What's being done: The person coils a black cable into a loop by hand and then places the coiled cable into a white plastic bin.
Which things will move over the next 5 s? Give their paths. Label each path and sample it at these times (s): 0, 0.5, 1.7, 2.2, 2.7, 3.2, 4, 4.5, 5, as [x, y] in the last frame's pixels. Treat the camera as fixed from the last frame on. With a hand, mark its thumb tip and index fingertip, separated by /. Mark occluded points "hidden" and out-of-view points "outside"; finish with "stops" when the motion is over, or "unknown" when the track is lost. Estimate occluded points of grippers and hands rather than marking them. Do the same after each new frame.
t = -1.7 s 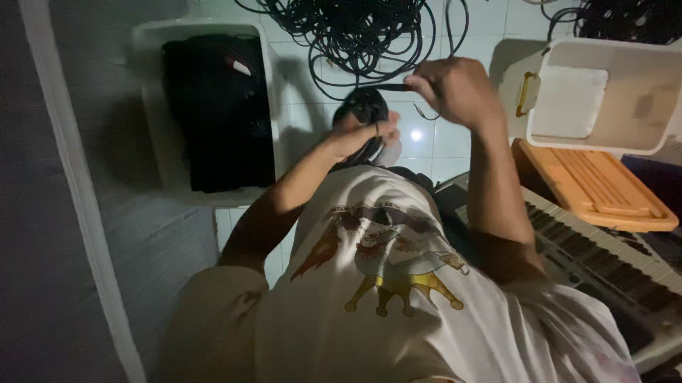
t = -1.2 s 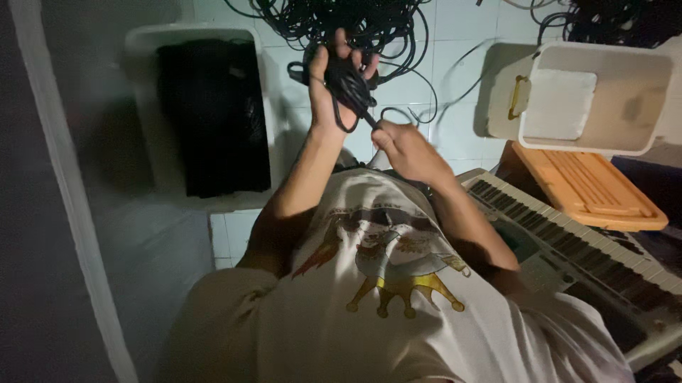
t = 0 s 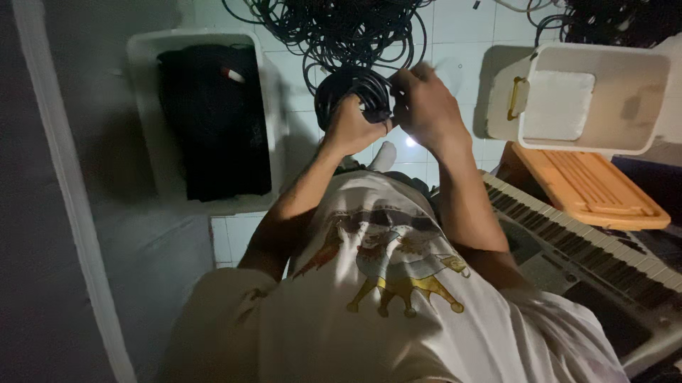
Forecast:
black coiled cable with metal connector: [354, 87] [335, 87] [326, 90] [352, 95] [358, 103] [361, 100] [357, 93] [389, 73] [384, 77]
left hand: [391, 123]/[376, 105] [313, 64]/[317, 30] [346, 70]/[347, 60] [340, 70]/[334, 53] [323, 91]/[332, 67] [326, 74]/[340, 60] [345, 77]/[369, 75] [386, 127]/[372, 90] [384, 94]/[369, 76]
right hand: [401, 103]/[393, 84] [382, 139]/[383, 138] [379, 116]/[376, 91] [388, 117]/[391, 104] [389, 136]/[395, 122] [354, 166]/[393, 68] [361, 114]/[371, 82] [401, 82]/[401, 78] [403, 88]/[393, 89]

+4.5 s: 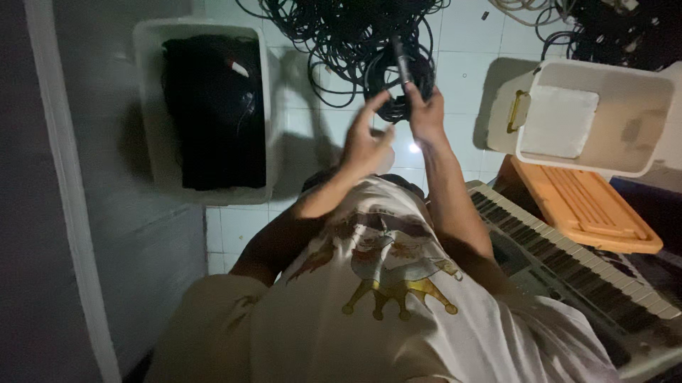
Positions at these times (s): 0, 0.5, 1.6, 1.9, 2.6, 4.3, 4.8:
black coiled cable with metal connector: [397, 77] [393, 80] [384, 100] [370, 109] [302, 135] [293, 148] [289, 145]
left hand: [392, 130]/[381, 92] [393, 97]/[378, 78] [380, 120]/[350, 100] [367, 123]/[346, 106] [304, 150]/[294, 138] unknown
right hand: [409, 86]/[409, 83] [411, 93]/[401, 92] [404, 104]/[408, 72] [385, 112]/[386, 85] [308, 152]/[304, 125] [290, 150]/[302, 140] [285, 145]/[291, 138]

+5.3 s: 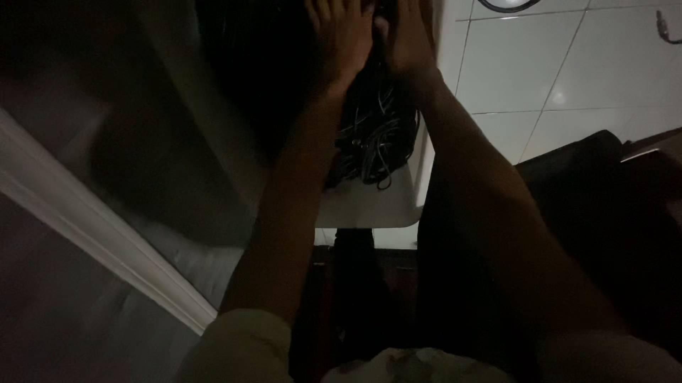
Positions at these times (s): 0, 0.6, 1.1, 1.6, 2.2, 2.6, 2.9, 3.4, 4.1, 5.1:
left hand: [372, 6]/outside [384, 93]/[369, 56] [390, 196]/[389, 160] outside/[520, 348] outside outside outside outside outside [505, 171]/[512, 151]
right hand: [378, 17]/outside [377, 90]/[377, 44] [419, 197]/[405, 156] outside unknown

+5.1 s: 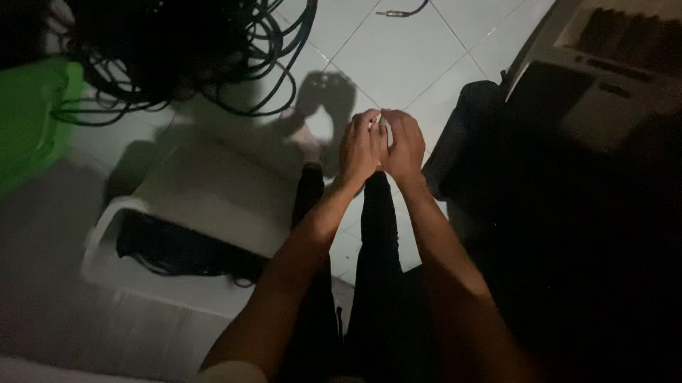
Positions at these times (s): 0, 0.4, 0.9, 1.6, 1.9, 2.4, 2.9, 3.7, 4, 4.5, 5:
long black cable with jack plug: [420, 7] hidden hidden [352, 76] [369, 157] [352, 259] [327, 290] [400, 346] [351, 382] [308, 274] outside
left hand: [379, 125]/[374, 109] [375, 96]/[368, 73] [375, 94]/[365, 78] [390, 133]/[378, 103] [390, 208]/[392, 185] [410, 289]/[427, 289] outside outside outside outside outside
right hand: [381, 123]/[384, 109] [380, 88]/[379, 72] [388, 56]/[390, 52] [385, 118]/[378, 110] [423, 193]/[412, 175] [417, 306]/[445, 288] [393, 313]/[391, 280] outside outside [326, 254]/[341, 246] outside

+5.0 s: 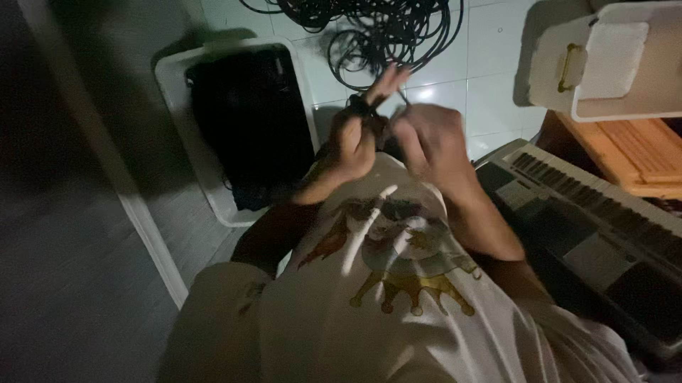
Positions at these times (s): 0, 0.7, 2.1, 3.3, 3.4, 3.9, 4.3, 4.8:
long black cable with jack plug: [367, 106] [387, 130] [379, 95] [378, 81] [378, 82] [385, 82] [391, 118] [393, 109]
left hand: [380, 118]/[391, 88] [388, 148]/[399, 166] [395, 134]/[377, 139] [400, 84]/[404, 63] [401, 84]/[405, 60] [383, 79]/[405, 64] [392, 148]/[409, 151] [385, 158]/[379, 156]
right hand: [395, 120]/[398, 134] [370, 110]/[376, 107] [383, 91]/[392, 104] [407, 86]/[402, 95] [405, 87]/[402, 95] [405, 97]/[400, 113] [398, 93]/[404, 104] [401, 88]/[414, 99]

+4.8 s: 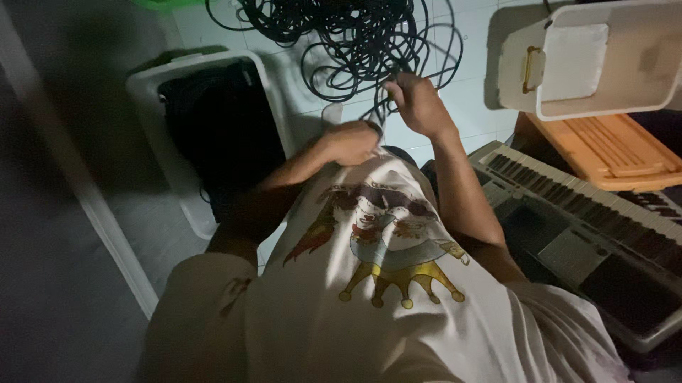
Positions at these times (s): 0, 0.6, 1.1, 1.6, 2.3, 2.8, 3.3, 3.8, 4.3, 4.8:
long black cable with jack plug: [378, 106] [369, 93] [366, 90] [355, 86] [358, 98] [376, 90] [357, 61] [355, 80] [355, 75] [366, 74]
left hand: [371, 156]/[365, 154] [388, 121]/[375, 116] [388, 100]/[388, 65] [369, 80]/[377, 58] [323, 101]/[333, 118] [372, 145]/[361, 154] [336, 47]/[351, 39] [337, 62]/[353, 32] [310, 96]/[337, 86] [324, 105]/[352, 122]
right hand: [386, 85]/[398, 96] [383, 90]/[389, 91] [396, 80]/[391, 85] [393, 80]/[391, 85] [369, 125]/[362, 99] [409, 45]/[409, 34] [370, 80]/[384, 76] [366, 103]/[365, 78] [381, 71]/[390, 52] [383, 59]/outside

